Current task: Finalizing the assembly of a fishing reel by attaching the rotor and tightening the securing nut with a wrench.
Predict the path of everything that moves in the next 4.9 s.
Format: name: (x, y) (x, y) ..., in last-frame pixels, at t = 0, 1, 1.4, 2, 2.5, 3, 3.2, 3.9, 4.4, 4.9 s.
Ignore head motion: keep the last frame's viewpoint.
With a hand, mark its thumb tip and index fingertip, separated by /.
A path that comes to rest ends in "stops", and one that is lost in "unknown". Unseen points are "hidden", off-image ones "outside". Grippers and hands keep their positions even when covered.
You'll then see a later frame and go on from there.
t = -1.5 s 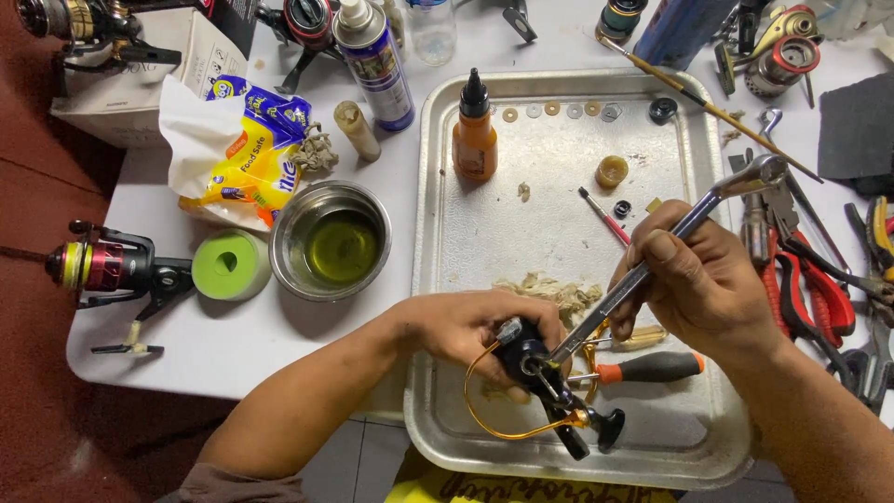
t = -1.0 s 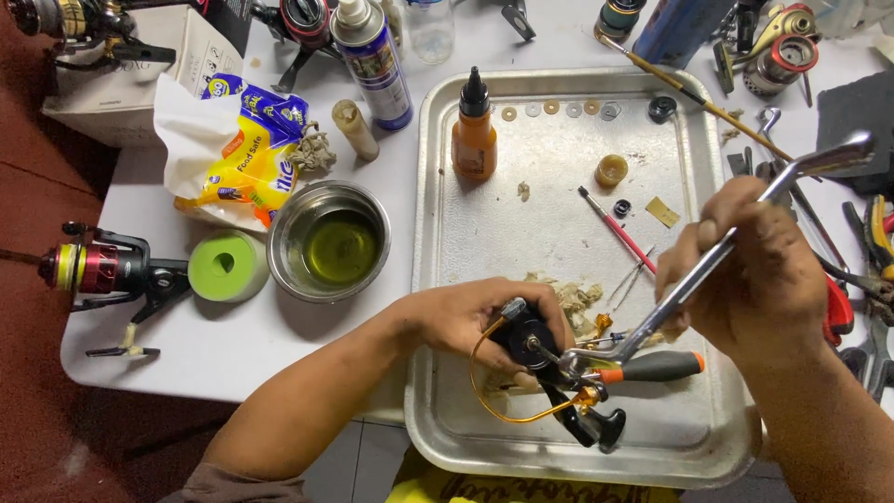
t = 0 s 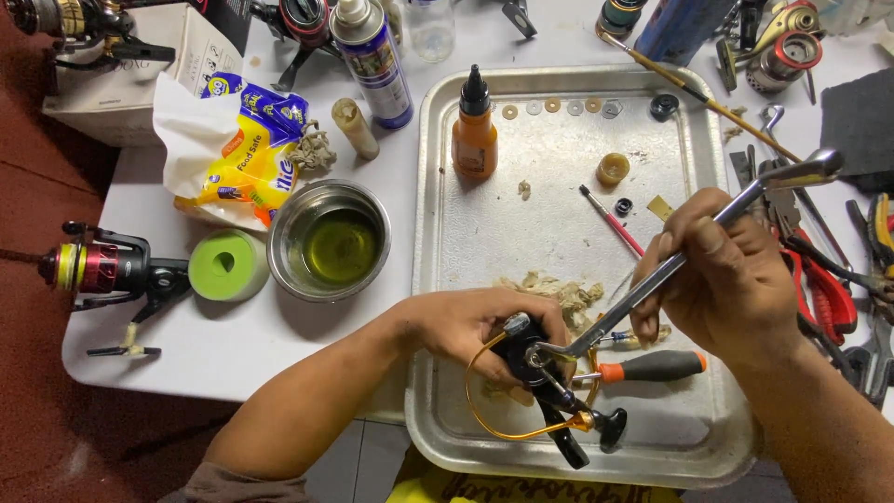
black and purple fishing reel with gold bail: (535, 361) (532, 355) (530, 353) (534, 351) (527, 317) (531, 316) (531, 317) (528, 313) (534, 297) (531, 269)
silver offset ring wrench: (680, 258) (732, 261) (659, 257) (657, 252) (668, 242) (743, 248) (736, 258) (669, 238) (779, 245) (782, 215)
left hand: (518, 392)/(555, 360) (516, 381)/(556, 355) (510, 377)/(552, 350) (515, 376)/(555, 347) (532, 355)/(554, 308) (535, 355)/(560, 307) (532, 357)/(562, 312) (530, 349)/(553, 303) (542, 337)/(560, 285) (548, 300)/(545, 255)
right hand: (700, 231)/(674, 247) (767, 216)/(728, 242) (670, 234)/(652, 247) (664, 227)/(646, 242) (682, 214)/(655, 235) (815, 195)/(763, 216) (788, 215)/(737, 238) (690, 217)/(659, 228) outside/(847, 188) (764, 176)/(797, 217)

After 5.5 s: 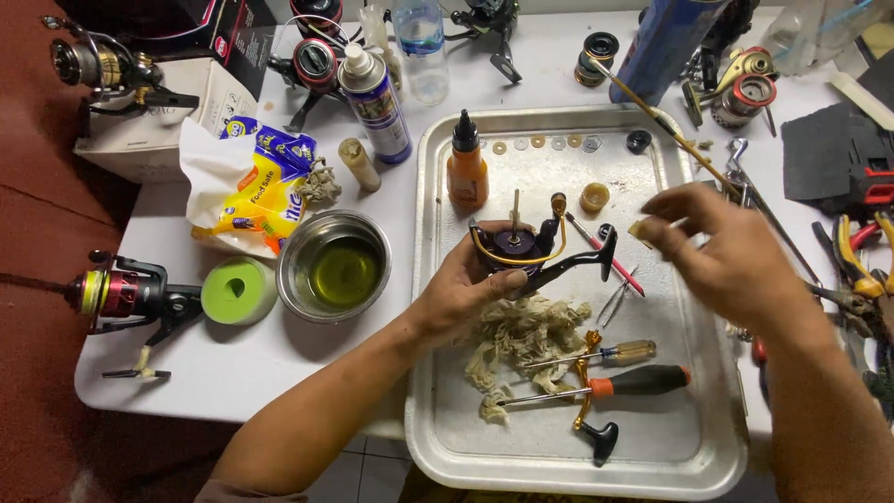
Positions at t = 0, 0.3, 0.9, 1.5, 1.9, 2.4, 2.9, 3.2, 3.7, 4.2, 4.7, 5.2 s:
black and purple fishing reel with gold bail: (520, 254) (540, 276) (548, 280) (541, 273) (623, 176) (747, 123) (733, 121) (690, 153) (688, 162) (695, 160) (727, 196) (723, 202)
gold reel crank handle with black knob: (585, 400) (585, 400) (585, 400) (585, 400) (585, 400) (585, 400) (585, 400) (585, 400) (585, 400) (585, 400) (592, 370) (607, 363)
crumpled dirty rag: (528, 333) (528, 333) (528, 333) (528, 333) (528, 333) (529, 337) (548, 280) (566, 283) stops
screwdriver with black and orange handle: (602, 387) (602, 387) (602, 387) (602, 387) (602, 387) (602, 387) (602, 387) (602, 387) (606, 375) (512, 337) (542, 356) (542, 356)
small screwdriver with clear amber handle: (606, 354) (606, 354) (606, 354) (606, 354) (606, 354) (606, 354) (606, 354) (606, 354) (608, 353) (504, 305) (506, 315) (506, 315)
left hand: (521, 280)/(525, 232) (500, 268)/(538, 215) (504, 252)/(512, 201) (459, 237)/(512, 208) (533, 297)/(536, 255) (519, 336)/(537, 316) (519, 329)/(552, 297) (586, 435)/(590, 352) (541, 371)/(577, 373) (458, 357)/(483, 353) (607, 462)/(628, 450) (600, 349)/(606, 348)
right hand: (637, 228)/(642, 217) (611, 232)/(584, 248) (626, 226)/(604, 240) (626, 228)/(603, 237) (719, 181)/(700, 192) (889, 147)/(847, 162) (871, 149)/(835, 156) (802, 194)/(791, 198) (803, 201)/(791, 204) (812, 204)/(796, 208) (793, 210)/(772, 245) (852, 226)/(817, 281)

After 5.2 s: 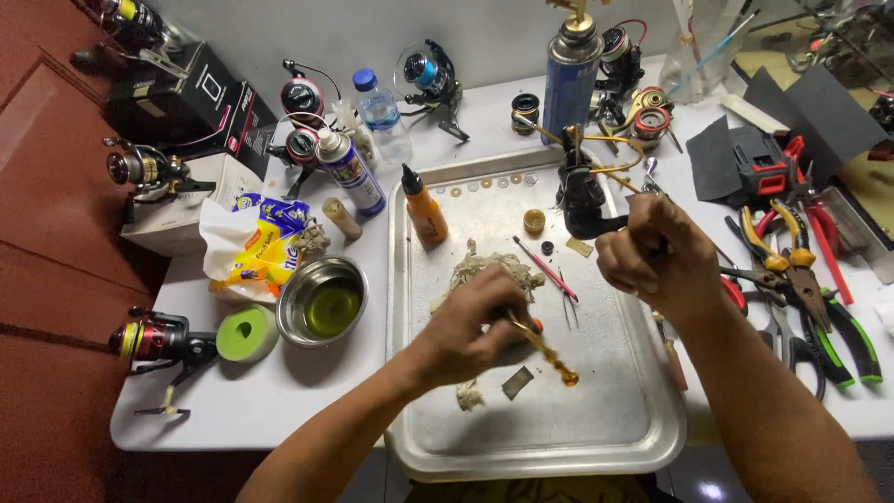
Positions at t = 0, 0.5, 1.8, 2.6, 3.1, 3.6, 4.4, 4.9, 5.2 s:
black and purple fishing reel with gold bail: (581, 196) (548, 211) (561, 216) (562, 207) (589, 191) (574, 198) (557, 203) (520, 239) (522, 240)
gold reel crank handle with black knob: (535, 340) hidden hidden (508, 242) (523, 255) (520, 286) (494, 279) (486, 269) (492, 270)
left hand: (517, 322)/(519, 320) (480, 277)/(506, 266) (418, 275)/(409, 279) (491, 245)/(496, 234) (503, 265)/(507, 238) (507, 290)/(526, 286) (483, 264)/(491, 287) (483, 272)/(482, 274) (495, 273)/(487, 275)
right hand: (665, 198)/(660, 243) (627, 222)/(621, 264) (637, 229)/(636, 275) (644, 223)/(633, 269) (539, 275)/(574, 273) (547, 287)/(568, 283) (534, 313)/(543, 287) (607, 248)/(597, 289) (605, 265)/(611, 301)

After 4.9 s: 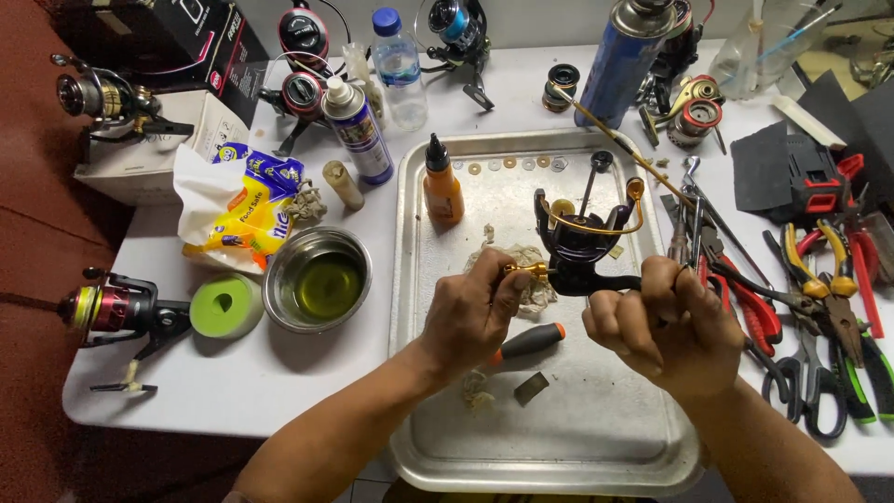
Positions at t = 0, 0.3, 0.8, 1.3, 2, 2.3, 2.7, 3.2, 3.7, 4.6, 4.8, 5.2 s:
black and purple fishing reel with gold bail: (577, 251) (577, 251) (592, 246) (587, 242) (588, 247) (613, 243) (644, 227) (628, 233) (609, 237) (614, 238) (635, 225) (600, 236)
gold reel crank handle with black knob: (514, 270) (520, 270) (545, 288) (530, 298) (521, 277) (538, 278) (568, 272) (564, 268) (545, 271) (531, 264) (558, 268) (530, 264)
left hand: (523, 282)/(515, 279) (533, 282)/(518, 280) (551, 281)/(541, 299) (527, 334)/(531, 248) (486, 267)/(478, 244) (509, 275)/(508, 264) (543, 341)/(548, 347) (524, 268)/(507, 278) (510, 262)/(525, 245) (509, 248)/(501, 238) (534, 303)/(528, 293) (503, 249)/(500, 238)
right hand: (692, 280)/(669, 324) (685, 299)/(678, 337) (620, 328)/(616, 367) (617, 329)/(608, 365) (631, 332)/(631, 363) (693, 320)/(685, 350) (685, 306)/(673, 346) (674, 322)/(666, 353) (664, 318)/(658, 354) (669, 330)/(664, 364) (680, 310)/(672, 345) (657, 315)/(657, 349)

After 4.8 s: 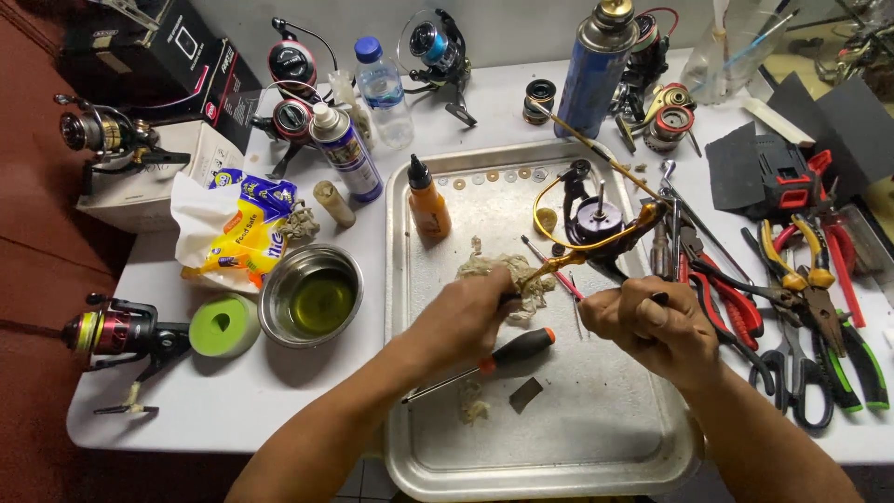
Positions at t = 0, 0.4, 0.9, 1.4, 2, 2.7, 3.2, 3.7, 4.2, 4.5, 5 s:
black and purple fishing reel with gold bail: (598, 229) (568, 241) (574, 237) (584, 234) (581, 235) (563, 245) (574, 237) (544, 256) (546, 260) (554, 259) (594, 230)
gold reel crank handle with black knob: (538, 274) (511, 271) (509, 264) (513, 258) (532, 279) (506, 273) (528, 286) (500, 289) (500, 293) (507, 296) (531, 263)
left hand: (517, 309)/(511, 300) (483, 259)/(481, 248) (484, 253)/(483, 240) (489, 256)/(486, 234) (510, 322)/(506, 304) (472, 259)/(472, 257) (512, 330)/(517, 312) (482, 293)/(489, 218) (502, 301)/(505, 262) (508, 304)/(515, 262) (496, 270)/(485, 264)
right hand: (642, 306)/(640, 341) (624, 312)/(628, 346) (628, 302)/(631, 334) (638, 300)/(639, 334) (636, 302)/(638, 335) (631, 312)/(631, 342) (618, 310)/(623, 343) (594, 329)/(601, 364) (611, 330)/(618, 360) (636, 322)/(643, 354) (685, 283)/(664, 319)

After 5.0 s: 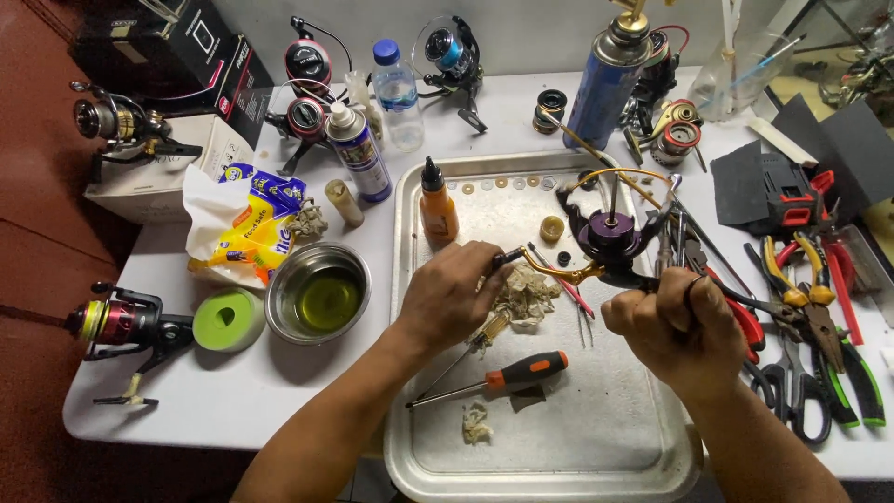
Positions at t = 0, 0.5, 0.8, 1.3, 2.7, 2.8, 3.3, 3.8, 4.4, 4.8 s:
black and purple fishing reel with gold bail: (612, 238) (592, 253) (586, 251) (583, 253) (616, 241) (615, 242) (605, 246) (596, 246) (588, 244) (597, 248)
gold reel crank handle with black knob: (545, 268) (531, 275) (525, 266) (547, 312) (561, 282) (572, 291) (554, 287) (556, 294) (551, 287) (531, 279)
left hand: (510, 273)/(499, 267) (500, 282)/(491, 282) (497, 253)/(484, 249) (546, 360)/(541, 351) (480, 253)/(472, 245) (476, 252)/(468, 251) (478, 252)/(476, 255) (515, 320)/(520, 274) (543, 341)/(545, 312) (493, 281)/(496, 278)
right hand: (702, 293)/(679, 327) (660, 284)/(643, 327) (651, 287)/(640, 330) (647, 287)/(636, 329) (698, 288)/(674, 324) (698, 290)/(677, 325) (682, 283)/(660, 330) (666, 286)/(654, 330) (651, 289)/(644, 328) (677, 293)/(665, 340)

